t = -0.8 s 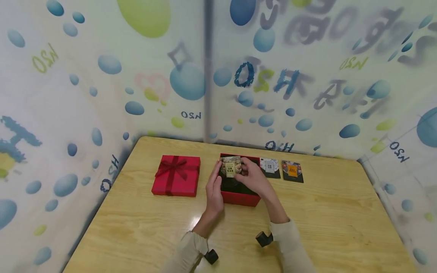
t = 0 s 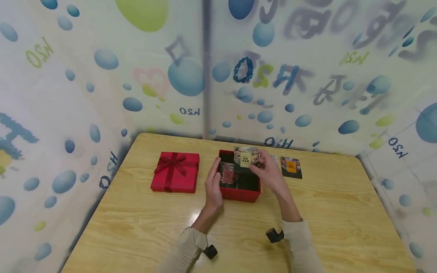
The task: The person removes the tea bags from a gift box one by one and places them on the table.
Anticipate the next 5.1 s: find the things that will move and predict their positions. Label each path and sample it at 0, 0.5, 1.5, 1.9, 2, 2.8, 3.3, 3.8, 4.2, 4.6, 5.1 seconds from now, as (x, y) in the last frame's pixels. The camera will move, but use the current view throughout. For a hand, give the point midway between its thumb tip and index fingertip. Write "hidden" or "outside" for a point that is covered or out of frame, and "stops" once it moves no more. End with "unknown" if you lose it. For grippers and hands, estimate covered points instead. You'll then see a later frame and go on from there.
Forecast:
tea bag with pale green label: (245, 159) (257, 159) (272, 155) (277, 154) (279, 154) (299, 156) (306, 158) (312, 162) (314, 166) stops
right hand: (248, 159) (261, 158) (274, 155) (281, 154) (282, 155) (304, 157) (310, 159) (317, 164) (319, 168) (319, 171) (320, 171)

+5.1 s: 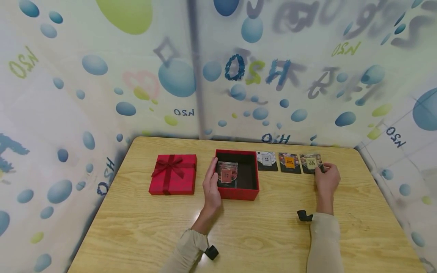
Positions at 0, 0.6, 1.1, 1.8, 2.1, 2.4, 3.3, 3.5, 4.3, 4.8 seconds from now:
right hand: (319, 166) (318, 167) (317, 161) (279, 153) (260, 155) (238, 162) (225, 171) (225, 171) (227, 168) (222, 172)

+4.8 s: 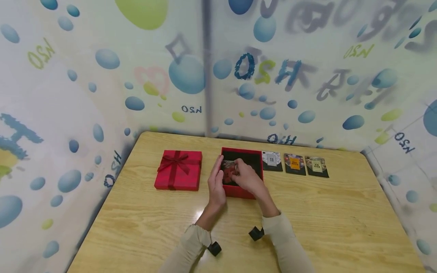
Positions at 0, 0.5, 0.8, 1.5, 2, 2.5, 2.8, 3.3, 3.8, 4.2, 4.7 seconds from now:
tea bag with red label: (230, 172) (230, 172) (232, 168) (235, 166) (240, 165) (251, 168) (255, 167) (265, 169) (277, 169) (277, 179) (276, 186)
right hand: (228, 170) (229, 165) (234, 161) (236, 158) (242, 158) (253, 160) (259, 160) (269, 160) (281, 161) (279, 171) (278, 180)

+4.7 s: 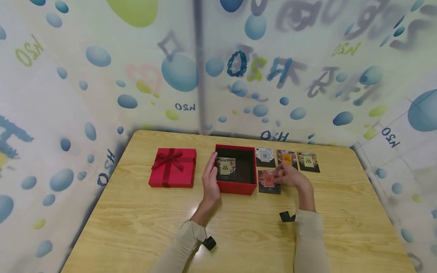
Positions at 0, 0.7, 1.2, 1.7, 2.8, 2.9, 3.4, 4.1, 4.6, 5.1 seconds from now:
right hand: (271, 176) (272, 177) (272, 177) (272, 171) (237, 162) (234, 162) (227, 161) stops

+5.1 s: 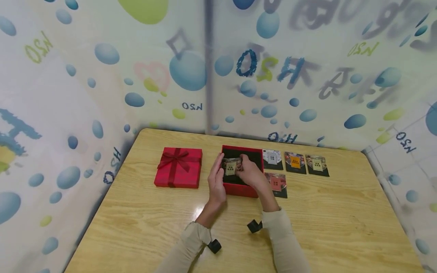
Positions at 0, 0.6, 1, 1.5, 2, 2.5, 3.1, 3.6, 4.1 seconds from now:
tea bag with pale green label: (231, 168) (231, 170) (231, 171) (230, 171) (232, 169) (234, 169) (236, 169) (239, 167) (252, 167)
right hand: (235, 163) (233, 166) (233, 165) (229, 166) (230, 163) (233, 162) (234, 160) (239, 158) (252, 158)

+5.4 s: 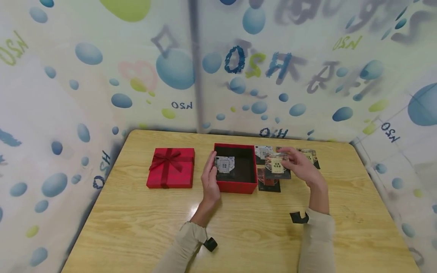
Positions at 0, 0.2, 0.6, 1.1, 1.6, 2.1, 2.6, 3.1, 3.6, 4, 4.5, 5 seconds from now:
tea bag with pale green label: (277, 166) (286, 171) (293, 176) (292, 179) stops
right hand: (276, 156) (284, 160) (292, 164) (294, 168) (298, 171) (299, 169) (289, 158) (259, 156) (249, 156) (244, 155) (231, 161) (226, 163)

